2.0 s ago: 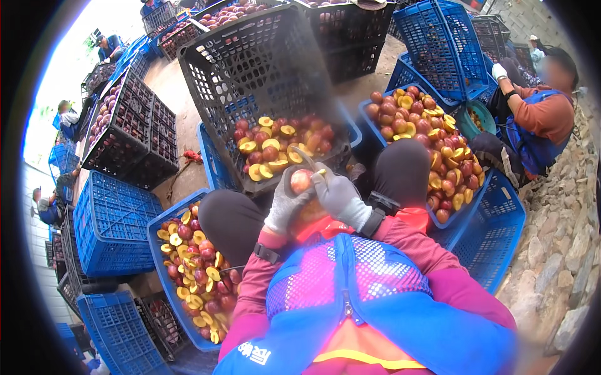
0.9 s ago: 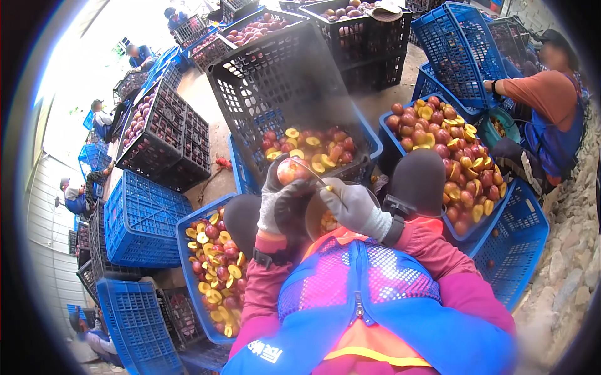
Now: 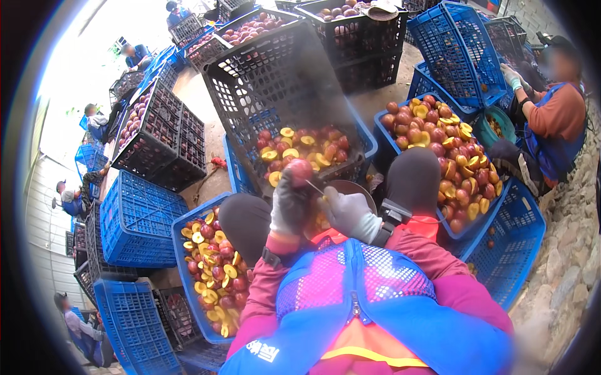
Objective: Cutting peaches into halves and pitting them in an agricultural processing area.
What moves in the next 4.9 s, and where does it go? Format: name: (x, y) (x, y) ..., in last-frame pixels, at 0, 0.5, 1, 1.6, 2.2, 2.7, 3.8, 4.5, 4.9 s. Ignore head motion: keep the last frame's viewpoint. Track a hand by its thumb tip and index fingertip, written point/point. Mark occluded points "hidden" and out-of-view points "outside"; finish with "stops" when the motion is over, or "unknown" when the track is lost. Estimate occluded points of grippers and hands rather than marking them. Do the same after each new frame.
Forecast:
curved knife with red handle: (318, 190) (311, 189) (347, 157) (364, 153) (311, 193) (334, 163) (381, 116) (415, 119) (401, 125)
red peach: (299, 172) (292, 178) (281, 171) (307, 182) (317, 193) (308, 194) hidden hidden hidden
left hand: (292, 172)/(301, 164) (301, 182)/(290, 174) (264, 168)/(284, 166) (292, 173)/(308, 173) (328, 206)/(323, 195) (324, 211)/(315, 185) (202, 222)/(193, 222) (328, 148)/(327, 139) (306, 134)/(302, 125)
right hand: (321, 202)/(329, 197) (311, 204)/(320, 200) (333, 166)/(335, 152) (344, 156)/(339, 150) (306, 200)/(325, 193) (316, 180)/(313, 180) (369, 132)/(365, 140) (400, 127)/(389, 131) (385, 135)/(378, 138)

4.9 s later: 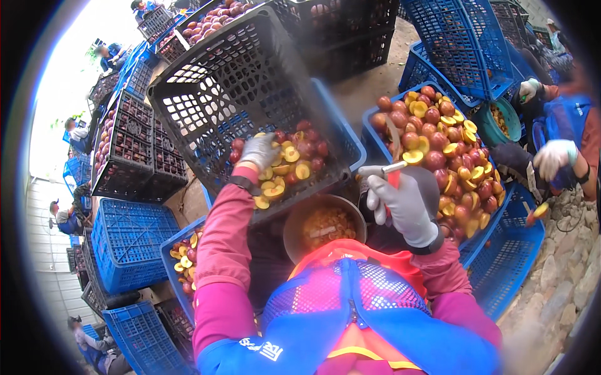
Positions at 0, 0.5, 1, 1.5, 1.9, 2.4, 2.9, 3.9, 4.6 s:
curved knife with red handle: (395, 161) (405, 174) (405, 174) (417, 171) (415, 173) (390, 175) (307, 199) (309, 222) (275, 254)
dark red peach: hidden hidden hidden hidden hidden hidden (269, 203) (295, 245) (233, 244)
left hand: (280, 148)/(276, 136) (288, 144)/(277, 129) (313, 152)/(312, 142) (311, 149)/(310, 135) (314, 150)/(313, 138) (310, 149)/(308, 143) (244, 201)/(273, 187) (283, 239)/(302, 236) (223, 255)/(234, 227)
right hand: (374, 178)/(364, 177) (382, 189)/(376, 184) (382, 190)/(374, 184) (393, 185)/(385, 179) (392, 186)/(385, 179) (393, 191)/(381, 187) (312, 219)/(299, 207) (311, 233)/(309, 228) (282, 267)/(279, 252)

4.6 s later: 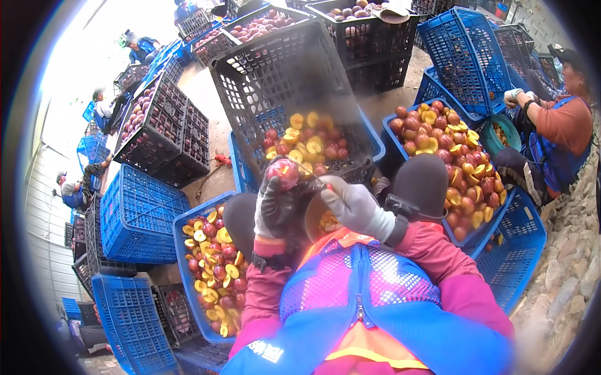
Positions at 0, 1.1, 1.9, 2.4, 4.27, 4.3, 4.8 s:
curved knife with red handle: (320, 182) (321, 194) (322, 199) (339, 173) (318, 220) (317, 217) (358, 174)
dark red peach: (283, 173) (300, 180) (304, 185) (324, 198) (316, 208) (317, 207) (274, 197)
left hand: (272, 180)/(285, 161) (287, 169)/(295, 171) (286, 176)/(306, 181) (312, 184)/(323, 182) (327, 221)/(330, 210) (329, 223)/(332, 214) (268, 196)/(283, 197)
right hand: (325, 194)/(323, 182) (324, 205)/(332, 203) (330, 210)/(329, 187) (323, 187)/(322, 187) (312, 212)/(322, 200) (312, 212)/(322, 200) (317, 133)/(319, 150)

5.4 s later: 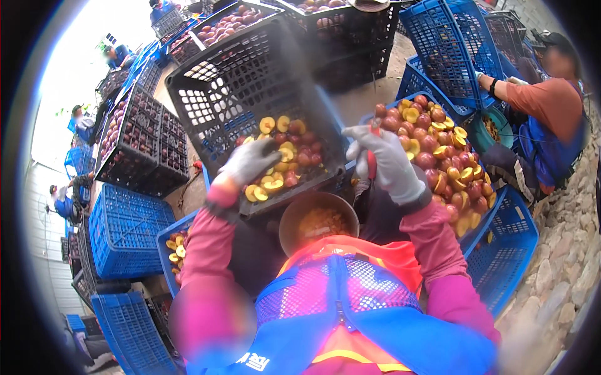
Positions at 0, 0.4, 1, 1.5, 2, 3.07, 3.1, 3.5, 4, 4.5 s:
curved knife with red handle: (372, 141) (388, 141) (382, 146) (385, 146) (385, 146) (376, 150) (376, 151) (378, 147) (363, 149) (282, 197)
red peach: hidden hidden hidden hidden hidden hidden hidden hidden (240, 150) (234, 212)
left hand: (279, 155)/(275, 147) (312, 140)/(310, 133) (297, 131)/(293, 122) (313, 139)/(307, 139) (313, 138)/(311, 144) (318, 148)/(319, 155) (319, 145)/(320, 154) (321, 145)/(323, 154) (253, 145)/(243, 142) (220, 215)/(233, 200)
right hand: (363, 130)/(348, 134) (373, 137)/(360, 139) (364, 146)/(355, 141) (366, 147)/(357, 141) (365, 147)/(356, 141) (361, 150)/(355, 147) (360, 151)/(355, 149) (362, 150)/(355, 149) (352, 156)/(348, 159) (280, 209)/(274, 205)

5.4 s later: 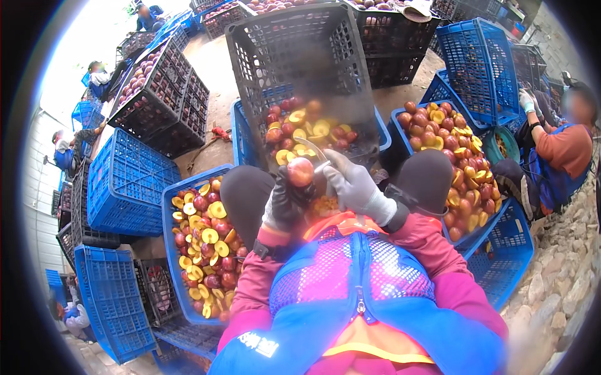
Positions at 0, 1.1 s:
curved knife with red handle: (322, 157) (341, 165)
red peach: (300, 172) (291, 164)
left hand: (282, 169)/(300, 166) (303, 166)/(293, 150)
right hand: (328, 167)/(322, 159) (342, 175)/(346, 163)

